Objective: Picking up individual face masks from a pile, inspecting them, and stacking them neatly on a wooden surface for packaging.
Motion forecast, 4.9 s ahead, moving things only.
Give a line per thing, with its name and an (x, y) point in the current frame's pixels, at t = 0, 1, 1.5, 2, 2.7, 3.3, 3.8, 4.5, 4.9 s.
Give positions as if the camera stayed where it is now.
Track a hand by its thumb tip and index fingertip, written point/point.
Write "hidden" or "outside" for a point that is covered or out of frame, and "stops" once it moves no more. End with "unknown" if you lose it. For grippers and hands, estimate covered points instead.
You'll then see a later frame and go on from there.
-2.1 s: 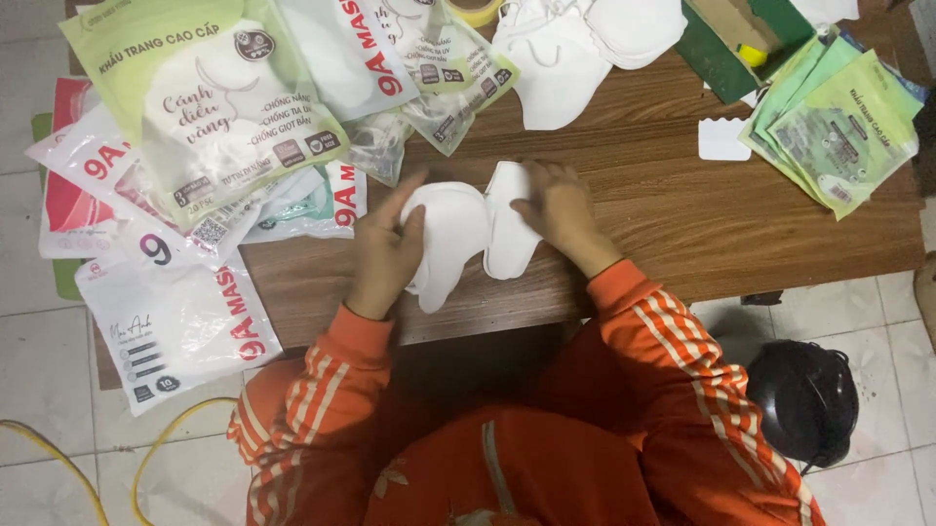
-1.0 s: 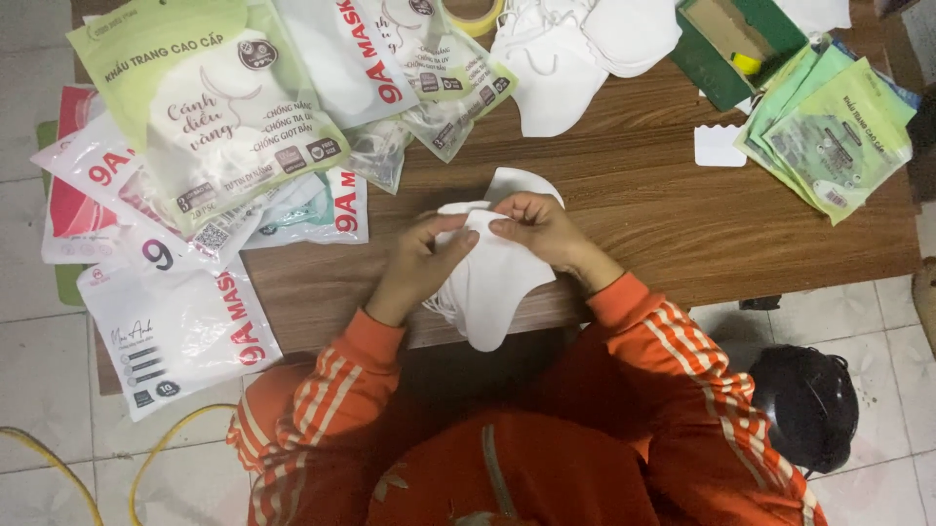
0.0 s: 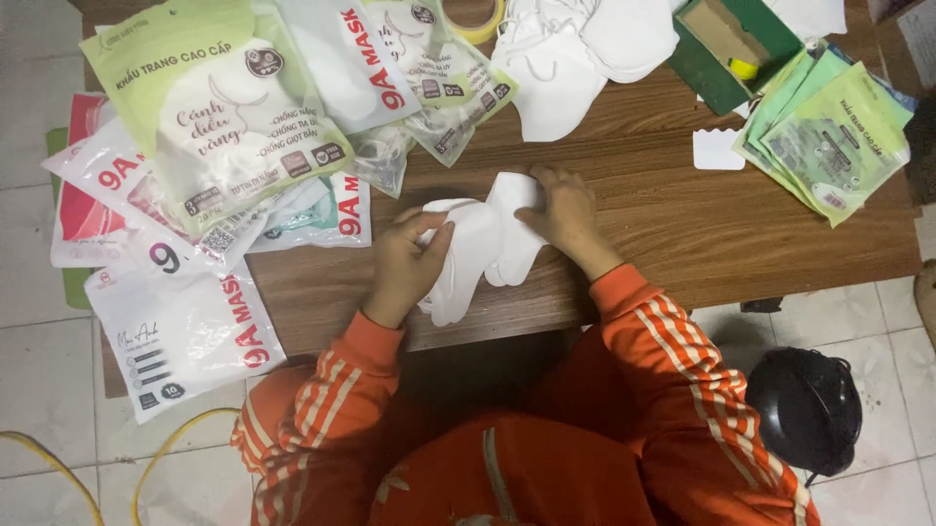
stack of white face masks: (458, 259) (457, 255) (457, 256) (449, 248) (479, 267) (466, 257) (450, 244) (472, 257) (474, 249)
single white face mask: (515, 228) (517, 227) (525, 211) (528, 205) (492, 266) hidden hidden hidden hidden
single white face mask: hidden hidden hidden hidden (523, 181) (518, 198) (541, 201) (484, 256) hidden
left hand: (449, 225)/(452, 221) (448, 225)/(449, 220) (448, 223)/(449, 219) (440, 215)/(444, 210) (459, 225)/(458, 221) (449, 220)/(450, 216) (437, 212)/(438, 207) (452, 223)/(450, 218) (442, 214)/(443, 209)
right hand: (522, 212)/(535, 172) (525, 212)/(529, 193) (540, 186)/(547, 167) (549, 169)/(549, 157) (489, 220)/(489, 213) (524, 204)/(543, 170) (550, 169)/(562, 161) (487, 216)/(492, 203) (577, 130)/(591, 119)

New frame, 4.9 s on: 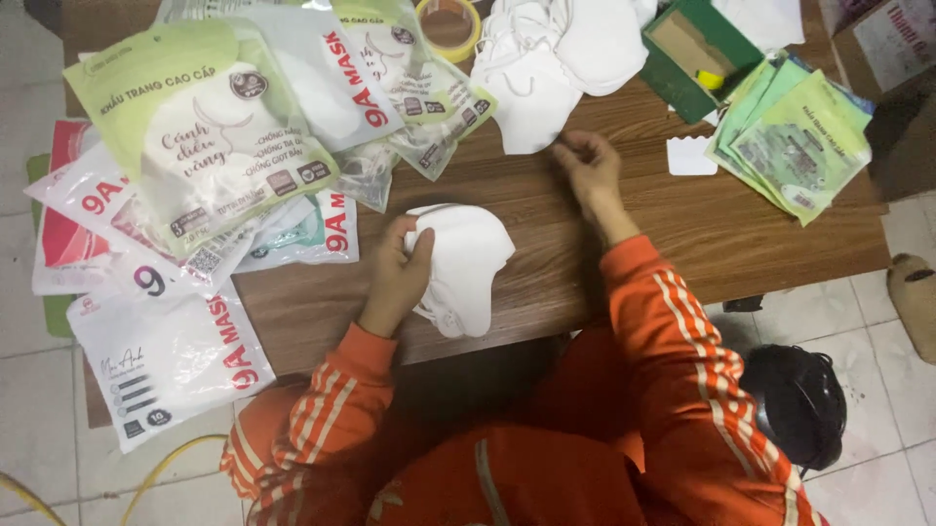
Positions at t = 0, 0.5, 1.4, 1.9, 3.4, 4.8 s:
stack of white face masks: (459, 266) (457, 270) (443, 251) (446, 258) (446, 248) (447, 249)
small bundle of white face masks: (603, 45) (592, 31) (585, 190) (542, 156) (536, 166) (536, 166)
single white face mask: hidden hidden hidden (553, 150) (541, 157) (452, 245)
left hand: (426, 232)/(428, 228) (430, 232)/(421, 199) (418, 231)/(434, 218) (413, 239)/(424, 224) (414, 237)/(418, 215) (407, 222)/(416, 221)
right hand: (555, 147)/(567, 136) (610, 54)/(631, 82) (620, 159)/(636, 138) (549, 176)/(556, 153) (566, 164)/(564, 157) (532, 191)/(532, 164)

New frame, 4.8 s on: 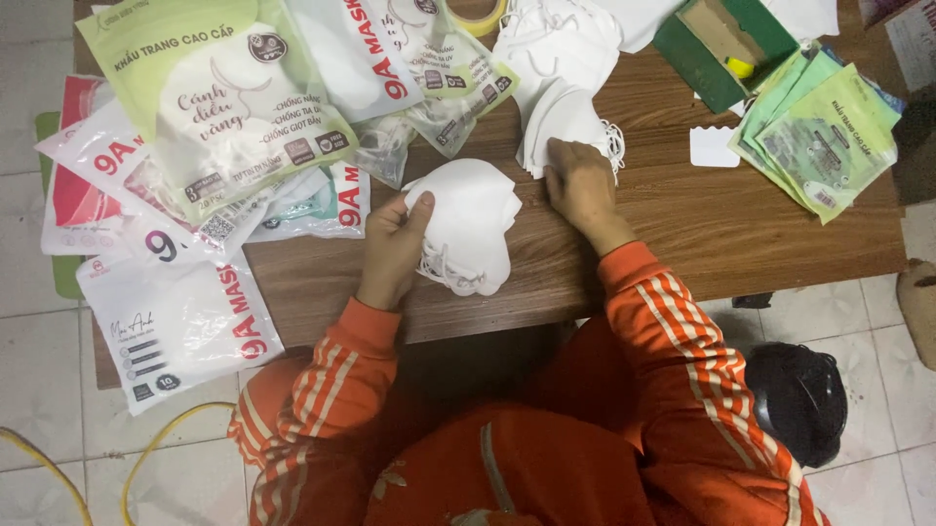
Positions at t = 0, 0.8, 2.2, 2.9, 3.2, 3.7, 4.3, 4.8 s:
stack of white face masks: (464, 224) (462, 225) (462, 228) (471, 229) (472, 219) (477, 238) (478, 239) (472, 251)
single white face mask: (573, 124) (572, 121) (466, 224) hidden hidden hidden hidden hidden
left hand: (424, 193)/(433, 193) (425, 193)/(430, 192) (418, 192)/(420, 189) (411, 183)/(430, 177) (412, 199)/(433, 192) (421, 207)/(436, 201) (433, 177)/(448, 197) (466, 241)/(465, 224)
right hand: (549, 171)/(551, 143) (557, 148)/(553, 145) (519, 191)/(499, 161) (496, 225)/(493, 210) (482, 233)/(483, 208) (490, 239)/(489, 226) (491, 221)/(476, 201) (488, 229)/(495, 160)

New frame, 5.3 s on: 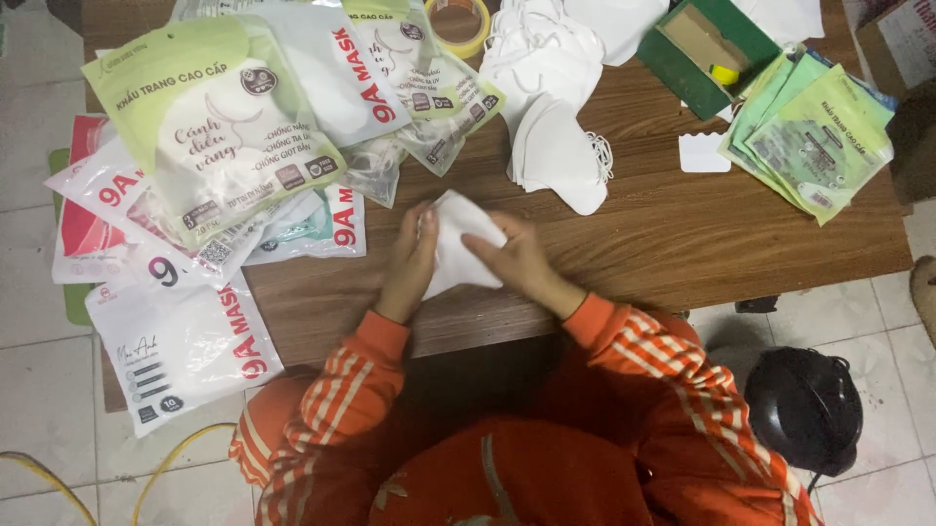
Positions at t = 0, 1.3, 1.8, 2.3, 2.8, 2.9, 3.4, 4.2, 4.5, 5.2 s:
stack of white face masks: (464, 244) (460, 269) (461, 267) (457, 267) (463, 269) stops
left hand: (431, 206)/(434, 200) (426, 207)/(456, 233) (432, 202)/(461, 232) (436, 215)/(457, 221) (458, 257)/(442, 210) (439, 210)/(465, 230) (433, 203)/(460, 218) (439, 208)/(467, 222) stops
right hand: (462, 241)/(467, 223) (478, 263)/(472, 242) (489, 244)/(474, 241) (482, 253)/(476, 237) (489, 255)/(473, 246) (480, 270)/(473, 247) (481, 258)/(471, 214) (487, 250)/(474, 227) stops

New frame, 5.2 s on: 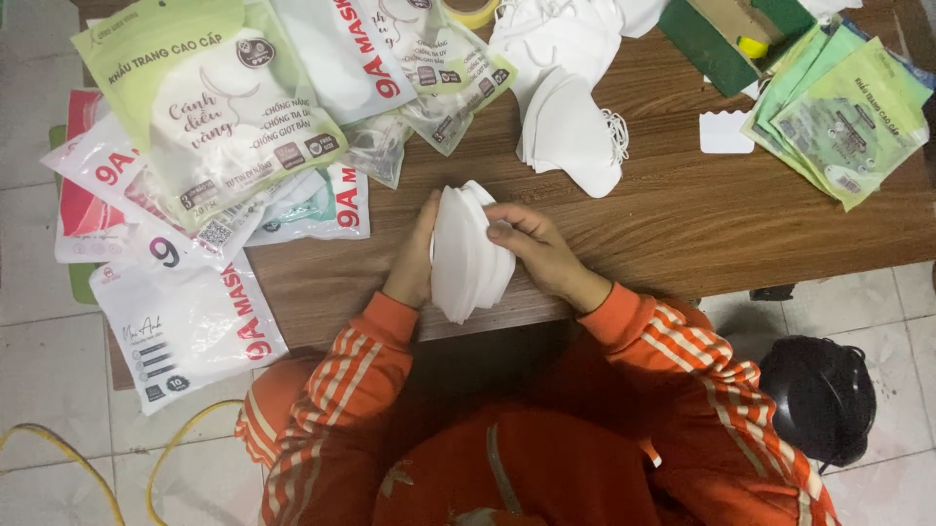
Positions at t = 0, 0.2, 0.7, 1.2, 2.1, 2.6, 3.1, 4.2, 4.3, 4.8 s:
stack of white face masks: (469, 250) (470, 251) (471, 250) (471, 248) (472, 250) (473, 247) (472, 245) (457, 201) (462, 202) (440, 201)
left hand: (441, 185)/(470, 208) (443, 185)/(469, 209) (442, 191)/(465, 211) (442, 186)/(465, 210) (440, 191)/(465, 209) (440, 190)/(467, 208) (439, 192)/(466, 206) (476, 232)/(457, 214) (474, 229)/(461, 227) (467, 241)/(453, 223)
right hand: (490, 233)/(481, 214) (484, 238)/(478, 217) (489, 228)/(474, 211) (484, 243)/(476, 208) (483, 244)/(475, 204) (483, 244)/(472, 206) (488, 223)/(477, 186) (493, 231)/(495, 198) (494, 227)/(497, 195) (617, 137)/(619, 119)

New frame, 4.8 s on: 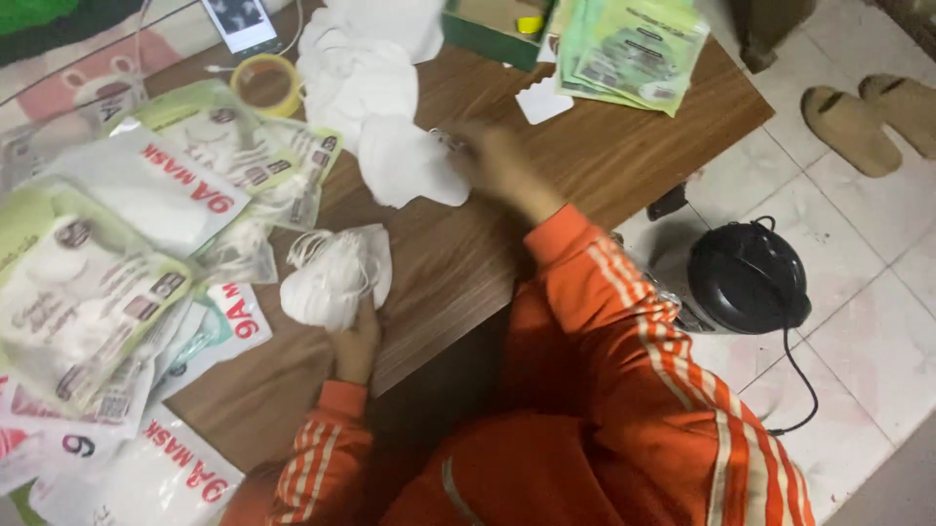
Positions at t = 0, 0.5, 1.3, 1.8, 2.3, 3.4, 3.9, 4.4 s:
stack of white face masks: (335, 275) (332, 288) (243, 347) (290, 353) (435, 262) (432, 257) (402, 305) (411, 312)
light green plastic mask pouch: (641, 51) (645, 43) (414, 287) (364, 319) (356, 304) (336, 321) (337, 331) (328, 338)
left hand: (375, 298)/(358, 287) (369, 299)/(353, 288) (287, 339)/(309, 338) (319, 377)/(333, 373) (443, 339)/(408, 311) (401, 320)/(390, 318) (368, 317)/(369, 318) (373, 334)/(364, 311)
right hand: (451, 156)/(447, 140) (652, 119)/(661, 113) (386, 272)/(389, 260) (367, 304)/(327, 314) (460, 260)/(480, 257) (473, 257)/(465, 222) (426, 301)/(407, 277) (423, 313)/(407, 286)

